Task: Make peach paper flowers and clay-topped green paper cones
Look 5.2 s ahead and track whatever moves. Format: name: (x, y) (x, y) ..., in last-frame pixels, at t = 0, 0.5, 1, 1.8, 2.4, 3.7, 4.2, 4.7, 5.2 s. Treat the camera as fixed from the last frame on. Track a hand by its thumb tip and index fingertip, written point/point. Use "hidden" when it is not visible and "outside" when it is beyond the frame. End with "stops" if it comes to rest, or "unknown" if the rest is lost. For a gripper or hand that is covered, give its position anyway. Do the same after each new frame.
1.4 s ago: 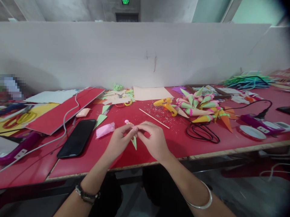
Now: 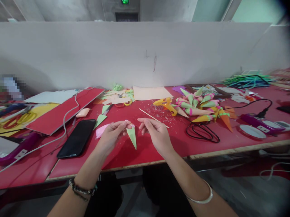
clay-topped green paper cone: (131, 134) (131, 134) (131, 134) (131, 134) (131, 134) (136, 125) (138, 127) (138, 127) (126, 125)
left hand: (128, 124)/(130, 125) (120, 118)/(117, 131) (123, 120)/(125, 122) (121, 119)/(121, 126) unknown
right hand: (145, 121)/(138, 122) (143, 122)/(138, 120) (141, 124)/(138, 122) (139, 125)/(139, 124) (139, 126)/(136, 123) (145, 121)/(142, 117) (142, 123)/(139, 120) (143, 122)/(143, 120) (140, 126)/(137, 123)

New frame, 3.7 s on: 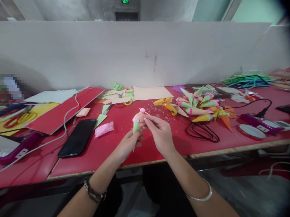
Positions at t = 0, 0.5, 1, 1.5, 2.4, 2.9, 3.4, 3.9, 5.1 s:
pink clay in clear plastic packet: (104, 129) (104, 129) (104, 129) (104, 129) (104, 129) (104, 129) (104, 129) (104, 129) (113, 126)
clay-topped green paper cone: (137, 125) (138, 126) (138, 126) (127, 124) (132, 123) (137, 125) (139, 126) (140, 128) (133, 131)
left hand: (144, 130)/(141, 135) (145, 131)/(142, 138) (146, 132)/(141, 139) (133, 124)/(135, 126) (141, 128)/(141, 137) (146, 130)/(143, 144) (147, 132)/(142, 143) (145, 131)/(147, 140) (121, 130)/(116, 125)
right hand: (145, 120)/(142, 117) (142, 122)/(140, 119) (144, 121)/(143, 119) (141, 125)/(138, 123) (145, 121)/(143, 118) (143, 123)/(142, 121) (143, 123)/(142, 116) (143, 122)/(140, 118) (144, 123)/(142, 123)

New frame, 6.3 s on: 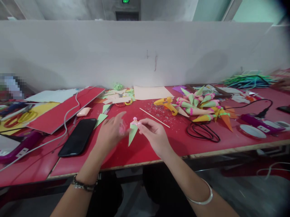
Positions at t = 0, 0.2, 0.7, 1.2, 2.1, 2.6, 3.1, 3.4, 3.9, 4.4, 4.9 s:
pink clay in clear plastic packet: (122, 129) (114, 129) (106, 131) stops
clay-topped green paper cone: (133, 130) (133, 130) (134, 127) (135, 127) (130, 125) (131, 128) (132, 131) (139, 132) (139, 133) (138, 133) (134, 134)
left hand: (128, 129)/(125, 114) (118, 129)/(114, 116) (136, 129)/(132, 118) (136, 130)/(136, 122) (128, 121)/(134, 121) (128, 119)/(137, 122) (128, 120)/(135, 123) (132, 120)/(139, 117) (133, 121)/(139, 116) (133, 121)/(141, 117) (133, 125)/(133, 128)
right hand: (138, 125)/(136, 125) (142, 120)/(137, 123) (138, 125)/(140, 126) (141, 122)/(138, 120) (143, 121)/(141, 117) (145, 120)/(141, 118) (143, 121)/(140, 119) (142, 122)/(138, 120) (141, 123)/(141, 116) (141, 124)/(142, 116) (146, 121)/(145, 118)

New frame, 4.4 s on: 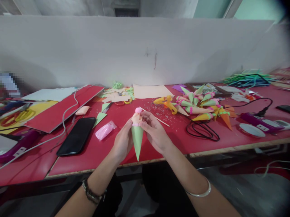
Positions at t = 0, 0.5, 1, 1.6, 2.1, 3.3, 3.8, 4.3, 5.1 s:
pink clay in clear plastic packet: (105, 130) (105, 130) (110, 126) (127, 128) (129, 129) (105, 125) stops
clay-topped green paper cone: (138, 132) (133, 133) (134, 128) hidden hidden (129, 127) (123, 125) (127, 128) (137, 132)
left hand: (132, 120)/(140, 116) (133, 124)/(132, 127) (115, 128)/(107, 125) (133, 133)/(131, 121) (134, 133)/(132, 123) (132, 127)/(130, 119) (123, 115)/(130, 116) (126, 115)/(133, 116) (132, 119)/(135, 120)
right hand: (141, 123)/(141, 115) (145, 120)/(145, 117) (143, 122)/(142, 119) (133, 130)/(127, 128) (135, 131)/(133, 132) (146, 118)/(144, 121) (145, 117)/(142, 121) (143, 119)/(142, 121) (139, 123)/(135, 120)

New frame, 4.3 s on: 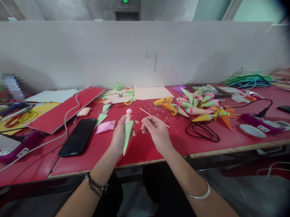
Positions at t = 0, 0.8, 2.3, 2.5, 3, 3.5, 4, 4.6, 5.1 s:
pink clay in clear plastic packet: (106, 126) (106, 126) (106, 126) (106, 126) (111, 127) (114, 127) (126, 133) (130, 134) (109, 130)
clay-topped green paper cone: (128, 129) (137, 133) (143, 130) (144, 127) (141, 131) (143, 134) (136, 124) stops
left hand: (126, 116)/(133, 117) (132, 120)/(136, 121) (132, 121)/(136, 115) (133, 122)/(134, 114) (123, 129)/(121, 115) (121, 130)/(117, 122) (130, 136)/(127, 127) (132, 135)/(130, 127) (128, 132)/(130, 118)
right hand: (143, 120)/(142, 122) (139, 123)/(135, 121) (140, 122)/(139, 120) (145, 119)/(143, 117) (139, 124)/(140, 122) (138, 128)/(140, 124) (131, 134)/(127, 132) (135, 131)/(134, 133) (146, 118)/(144, 119)

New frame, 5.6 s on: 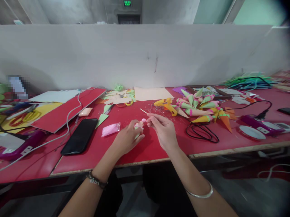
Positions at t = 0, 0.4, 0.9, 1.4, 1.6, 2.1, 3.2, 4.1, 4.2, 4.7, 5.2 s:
pink clay in clear plastic packet: (111, 129) (111, 129) (111, 129) (111, 129) (111, 129) (111, 129) (111, 129) (125, 133) (127, 133) (133, 133) (118, 125)
clay-topped green paper cone: (138, 127) (135, 125) (133, 122) (137, 123) (138, 124) (137, 124) (135, 129) (140, 136) stops
left hand: (142, 136)/(142, 134) (133, 132)/(136, 129) (134, 129)/(134, 118) (137, 131)/(137, 120) (140, 132)/(138, 117) (139, 131)/(138, 117) (136, 131)/(131, 121) (128, 131)/(126, 126) (129, 132)/(128, 127) (134, 133)/(134, 130) (118, 129)/(121, 116)
right hand: (151, 117)/(148, 114) (147, 119)/(145, 115) (149, 118)/(145, 118) (147, 118)/(144, 118) (143, 121)/(141, 118) (142, 122)/(140, 118) (148, 119)/(146, 118) (131, 134)/(125, 131) (131, 134)/(126, 132) (134, 134)/(130, 137) (146, 118)/(141, 120)

